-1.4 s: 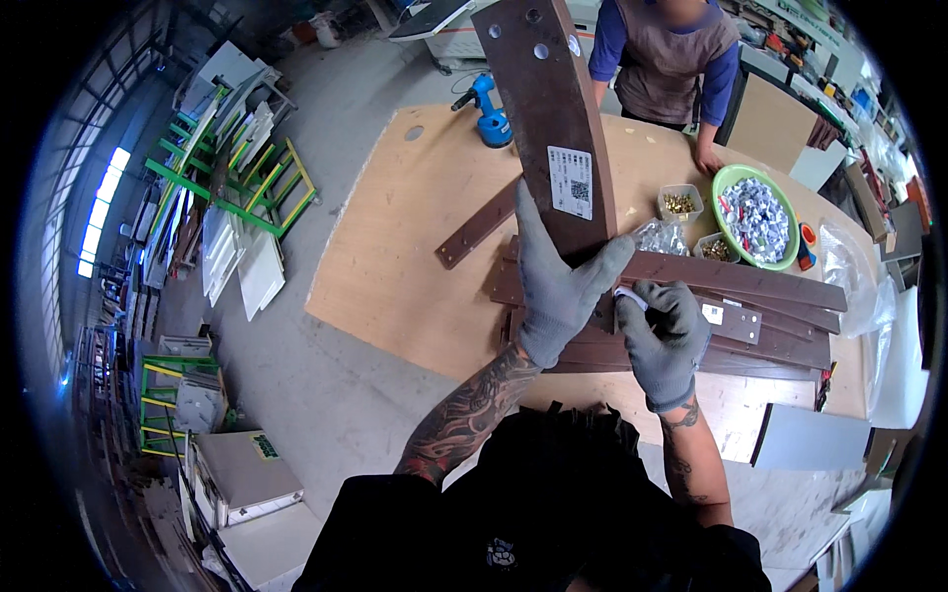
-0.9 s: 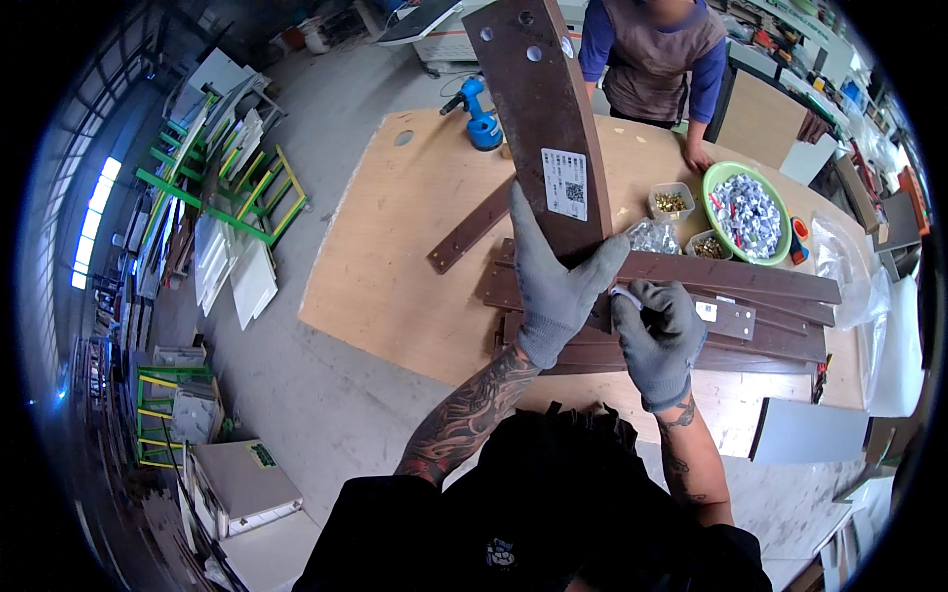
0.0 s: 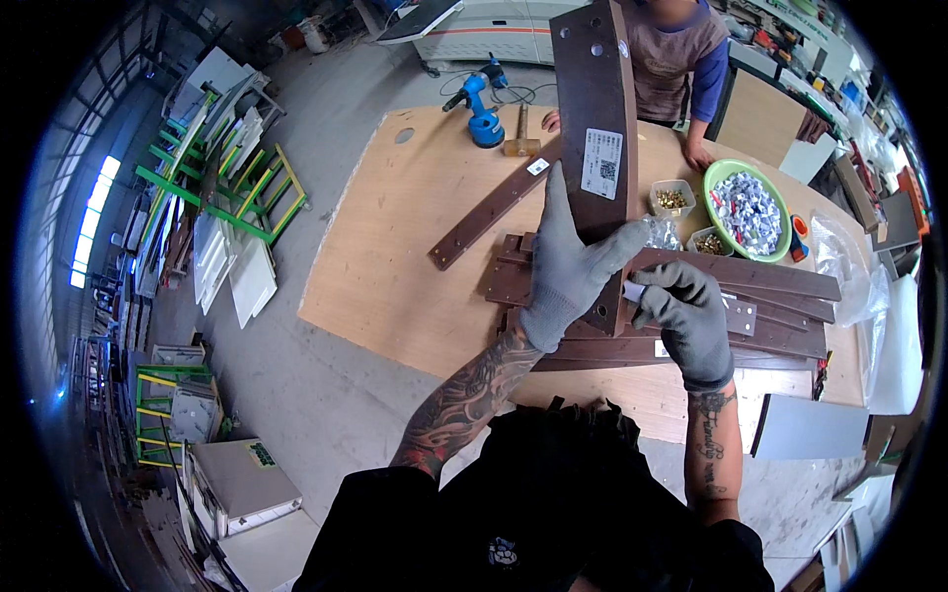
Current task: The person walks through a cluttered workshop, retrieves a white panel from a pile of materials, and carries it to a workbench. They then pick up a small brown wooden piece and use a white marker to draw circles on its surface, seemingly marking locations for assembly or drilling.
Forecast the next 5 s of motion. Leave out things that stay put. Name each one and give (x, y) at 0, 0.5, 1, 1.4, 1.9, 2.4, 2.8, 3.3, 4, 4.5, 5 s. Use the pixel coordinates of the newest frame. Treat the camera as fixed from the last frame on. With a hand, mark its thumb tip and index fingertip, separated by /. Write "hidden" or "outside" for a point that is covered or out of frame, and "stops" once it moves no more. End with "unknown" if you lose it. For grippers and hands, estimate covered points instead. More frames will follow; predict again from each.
short brown drilled board with label: (598, 155) (596, 164) (614, 166) (617, 162) (651, 178) (634, 154) (602, 179) (610, 191) (600, 170) (534, 251) (477, 278)
small white plastic connector: (634, 292) (628, 289) (626, 286) (624, 283) (655, 270) hidden hidden hidden hidden hidden hidden
small white plastic connector: hidden hidden hidden hidden hidden hidden hidden hidden hidden (637, 368) (607, 377)
left hand: (643, 226)/(584, 162) (638, 226)/(584, 169) (644, 234)/(581, 163) (646, 214)/(619, 175) (669, 208)/(645, 180) (659, 184)/(638, 172) (608, 184)/(608, 179) (614, 203)/(602, 189) (598, 195)/(599, 186) (525, 270)/(542, 254) (468, 295)/(491, 280)
right hand: (643, 292)/(637, 284) (634, 286)/(632, 273) (624, 291)/(618, 266) (654, 287)/(626, 265) (681, 265)/(656, 252) (750, 227)/(752, 216) (745, 230)/(747, 222) (740, 225)/(746, 225) (741, 243)/(740, 237) (637, 369)/(632, 366) (612, 375)/(607, 376)

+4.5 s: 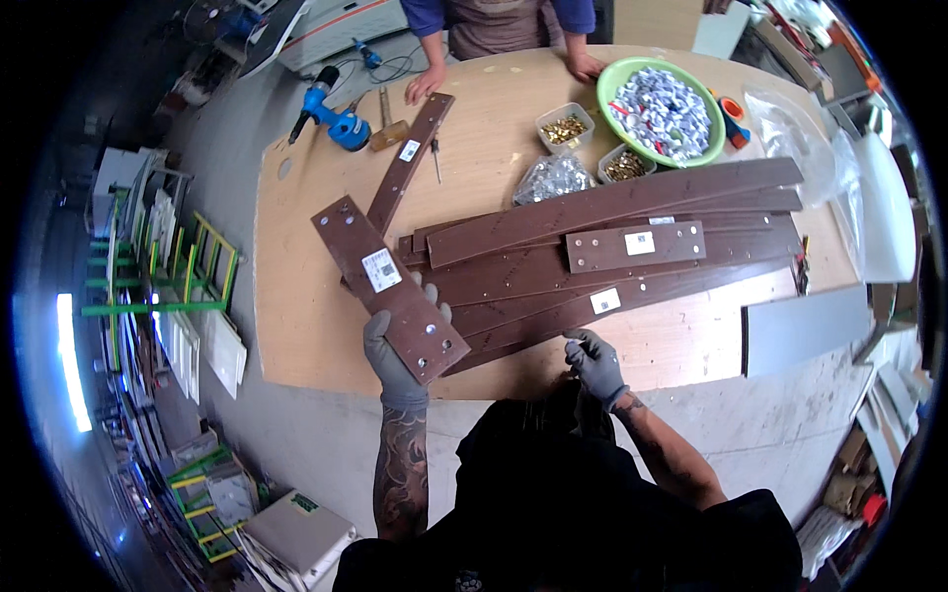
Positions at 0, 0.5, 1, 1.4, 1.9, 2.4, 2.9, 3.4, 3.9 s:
short brown drilled board with label: (388, 284) (355, 327) (340, 336) (336, 308) (324, 287) (319, 291) (319, 277) (322, 263) (300, 281)
small white plastic connector: (572, 339) (539, 362) (507, 365) (474, 366) (443, 381) (436, 371) (451, 344) (470, 317) (456, 314)
left hand: (381, 316)/(404, 278) (349, 351)/(373, 318) (340, 366)/(356, 329) (333, 338)/(356, 294) (326, 338)/(366, 275) (323, 333)/(357, 271) (329, 319)/(359, 257) (331, 301)/(364, 237) (306, 308)/(339, 245)
right hand: (571, 342)/(567, 337) (542, 361)/(540, 360) (521, 362)/(524, 361) (478, 377)/(469, 357) (445, 398)/(437, 336) (443, 387)/(430, 336) (458, 357)/(439, 309) (477, 323)/(463, 278) (467, 315)/(446, 268)

